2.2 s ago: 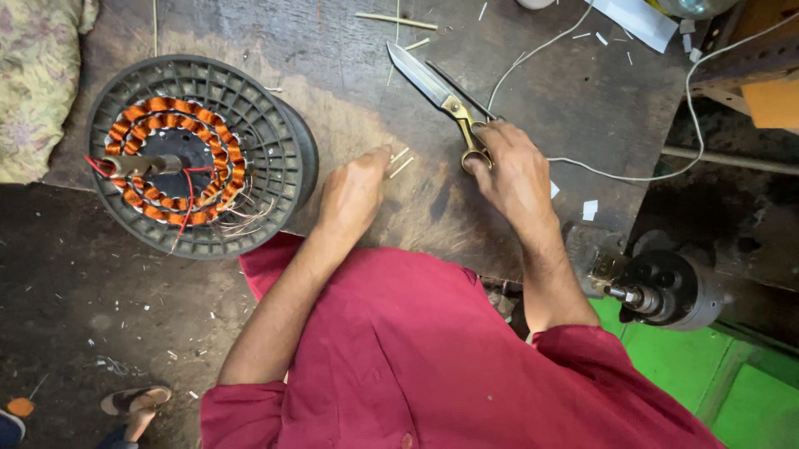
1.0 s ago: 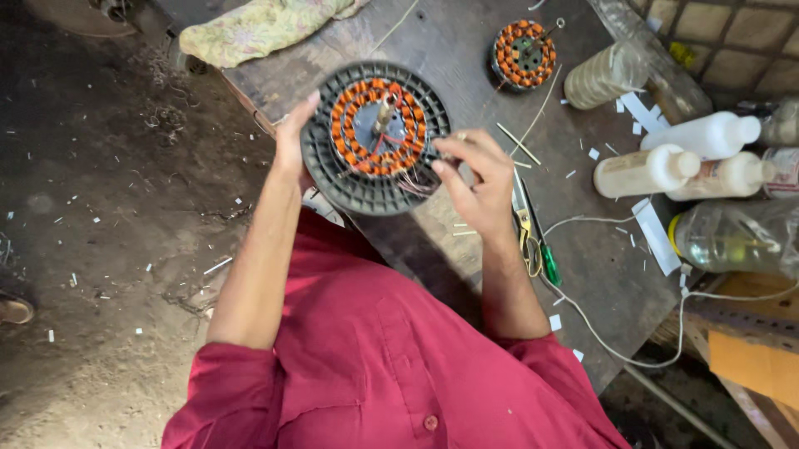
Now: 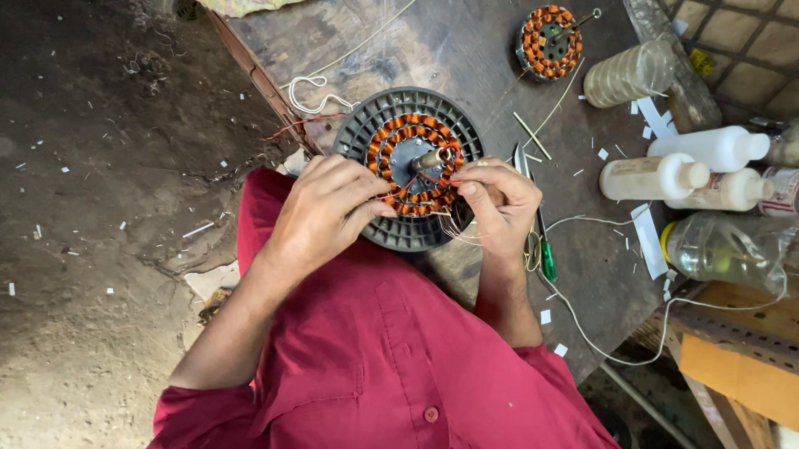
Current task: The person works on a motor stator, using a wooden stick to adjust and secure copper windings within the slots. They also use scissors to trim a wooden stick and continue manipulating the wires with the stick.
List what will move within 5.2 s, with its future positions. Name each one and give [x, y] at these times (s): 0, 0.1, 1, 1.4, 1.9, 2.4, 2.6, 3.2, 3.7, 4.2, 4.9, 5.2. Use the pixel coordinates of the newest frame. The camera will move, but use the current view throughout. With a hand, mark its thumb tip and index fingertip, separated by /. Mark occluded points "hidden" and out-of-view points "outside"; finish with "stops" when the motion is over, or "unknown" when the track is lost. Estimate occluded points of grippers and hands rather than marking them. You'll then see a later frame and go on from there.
short pale stick: hidden hidden hidden [533, 142] [512, 146] [501, 149] [490, 153] [469, 163] [463, 169] [451, 171] [442, 181] [442, 181]
left hand: [384, 210]/[381, 192] [371, 200]/[375, 190] [456, 176]/[446, 164] [452, 175]/[444, 166] [451, 176]/[439, 171] [454, 176]/[442, 170] [460, 174]/[443, 167] [460, 170]/[444, 158] [452, 179]/[437, 160] [434, 179]/[430, 164] [394, 206]/[385, 193] [390, 221]/[387, 203]
right hand: [463, 183]/[462, 177] [466, 182]/[465, 176] [469, 163]/[471, 161] [545, 140]/[535, 124] [514, 145]/[515, 130] [499, 151]/[504, 132] [486, 158]/[496, 134] [480, 165]/[484, 155] [486, 163]/[486, 163] [512, 166]/[512, 172] [502, 184]/[505, 175] [439, 250]/[459, 217]

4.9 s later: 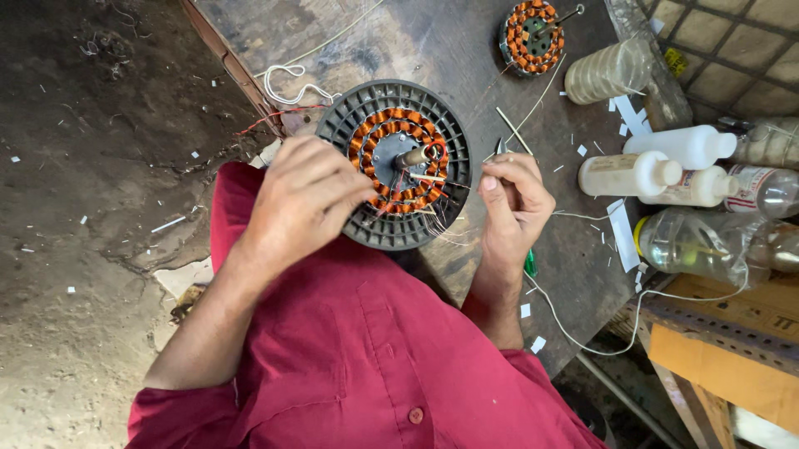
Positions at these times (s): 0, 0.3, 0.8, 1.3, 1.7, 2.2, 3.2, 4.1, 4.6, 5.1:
short pale stick: hidden hidden [454, 228] [491, 161] [461, 166] [444, 173] [429, 179] [415, 179] [407, 178] [407, 178]
left hand: [376, 203]/[368, 189] [373, 218]/[369, 200] [402, 211]/[408, 191] [410, 189]/[405, 185] [410, 190]/[406, 186] [415, 191]/[410, 184] [409, 186]/[406, 177] [384, 207]/[390, 198] [355, 207]/[381, 193] [363, 214]/[384, 200]
right hand: [485, 180]/[489, 171] [423, 247]/[443, 214] [408, 206]/[421, 197] [500, 160]/[497, 139] [463, 170]/[476, 146] [448, 177]/[458, 157] [420, 182]/[427, 173] [502, 186]/[500, 179] [430, 207]/[432, 196] [434, 186]/[433, 180]

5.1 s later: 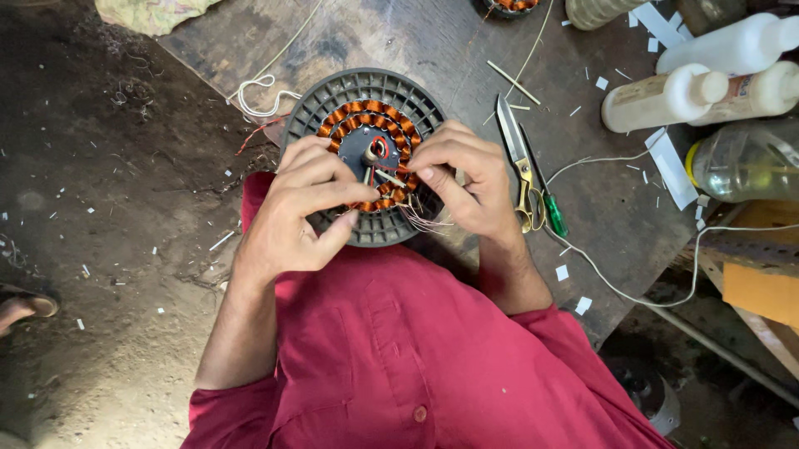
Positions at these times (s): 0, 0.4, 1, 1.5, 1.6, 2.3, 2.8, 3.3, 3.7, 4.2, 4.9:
short pale stick: [461, 191] [461, 191] [461, 191] [461, 191] [461, 191] [461, 191] [461, 172] [460, 149] [460, 153] [462, 149] [439, 167]
left hand: [351, 215]/[367, 199] [362, 179]/[365, 171] [371, 182]/[371, 176] [379, 187]/[373, 177] [382, 191]/[377, 175] [376, 194]/[372, 190] [393, 194]/[390, 182] [396, 188]/[393, 181] [398, 188]/[395, 181] [400, 189]/[397, 181] [402, 185]/[399, 176]
right hand: [419, 171]/[416, 165] [392, 192]/[387, 188] [383, 193]/[388, 171] [402, 183]/[405, 167] [394, 192]/[396, 182] [473, 160]/[489, 161] [475, 198]/[477, 190] [459, 156]/[466, 123] [460, 161]/[467, 125] [460, 157]/[469, 121] [431, 172]/[440, 160]

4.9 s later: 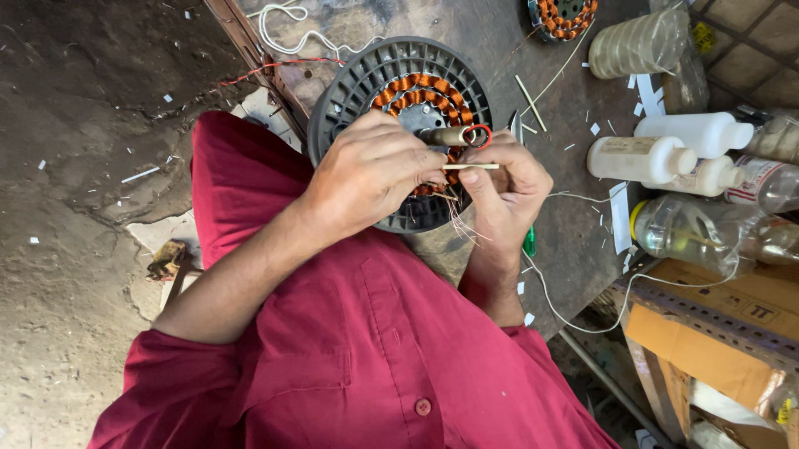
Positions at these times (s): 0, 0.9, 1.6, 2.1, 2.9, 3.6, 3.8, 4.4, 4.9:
short pale stick: [471, 166] [457, 155] [423, 162] hidden hidden hidden hidden hidden hidden
short pale stick: hidden hidden hidden hidden [452, 144] [475, 157] [476, 161] [474, 165] [469, 167]
left hand: [435, 174]/[437, 164] [427, 159]/[429, 156] [381, 190]/[375, 163] [426, 184]/[421, 175] [429, 179]/[425, 168] [425, 185]/[428, 175] [426, 183]/[432, 173] [431, 180]/[434, 174] [440, 182]/[431, 165]
right hand: [462, 169]/[473, 159] [464, 153]/[458, 140] [503, 174]/[503, 170] [484, 171]/[487, 161] [441, 167]/[452, 164] [480, 161]/[497, 139] [479, 166]/[496, 147] [476, 169]/[496, 153] [465, 168]/[488, 162]

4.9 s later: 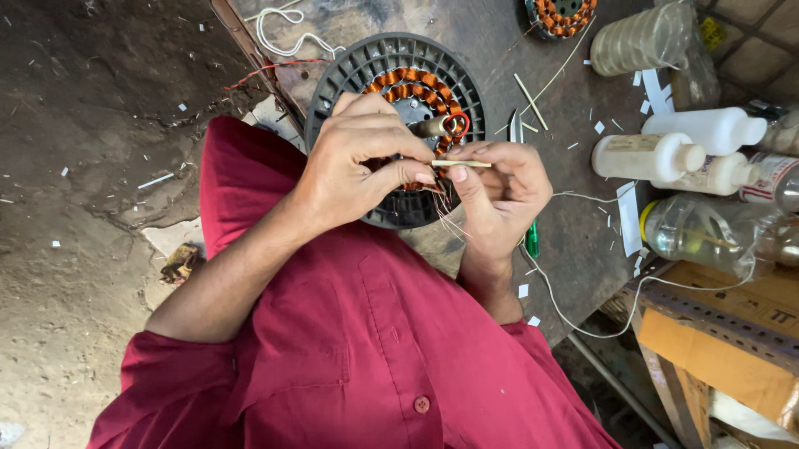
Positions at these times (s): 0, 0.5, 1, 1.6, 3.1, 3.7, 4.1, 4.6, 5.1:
motor stator with copper windings: [412, 122] [411, 123] [410, 124] [405, 120] [397, 123] [395, 127] [399, 126] stops
short pale stick: [462, 163] [453, 154] [440, 151] hidden [412, 149] [417, 153] [406, 154] hidden hidden
left hand: [432, 178]/[422, 161] [418, 165]/[417, 151] [420, 162]/[417, 152] [391, 171]/[394, 159] [387, 202]/[413, 165] [409, 197]/[437, 181] [413, 186]/[428, 169] [420, 175]/[424, 167] [427, 184]/[437, 172]
right hand: [458, 164]/[480, 157] [450, 156]/[474, 139] [457, 153]/[461, 143] [396, 183]/[408, 177] [426, 166]/[431, 147] [445, 166]/[448, 155] [438, 183]/[439, 175] [459, 171]/[464, 165] [442, 196]/[449, 192]

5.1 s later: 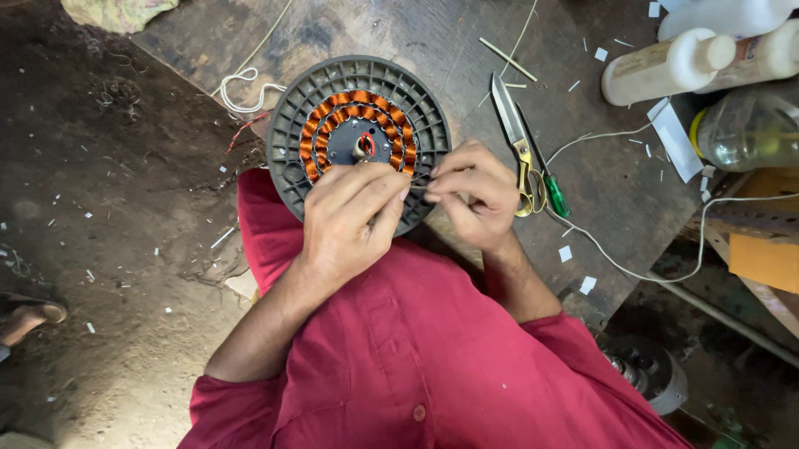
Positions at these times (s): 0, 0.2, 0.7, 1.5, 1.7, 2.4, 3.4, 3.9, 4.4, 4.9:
motor stator with copper windings: [358, 145] [359, 145] [361, 143] [366, 138] [366, 138] [366, 139] [364, 139] [368, 138] [372, 135] [374, 134]
left hand: [402, 189]/[404, 177] [407, 190]/[410, 176] [412, 183]/[416, 165] [433, 183]/[429, 173] [438, 179]/[427, 170] [429, 178]/[424, 166] [427, 182]/[421, 177] [429, 184]/[425, 170] [434, 184]/[430, 170] [434, 182]/[432, 173]
right hand: [430, 192]/[435, 186] [465, 184]/[469, 182] [451, 190]/[453, 181] [457, 156]/[463, 158] [455, 154]/[461, 153] [449, 140]/[457, 141] [445, 185]/[446, 190] [464, 136]/[470, 137] [460, 153]/[455, 162] [470, 155]/[469, 147]

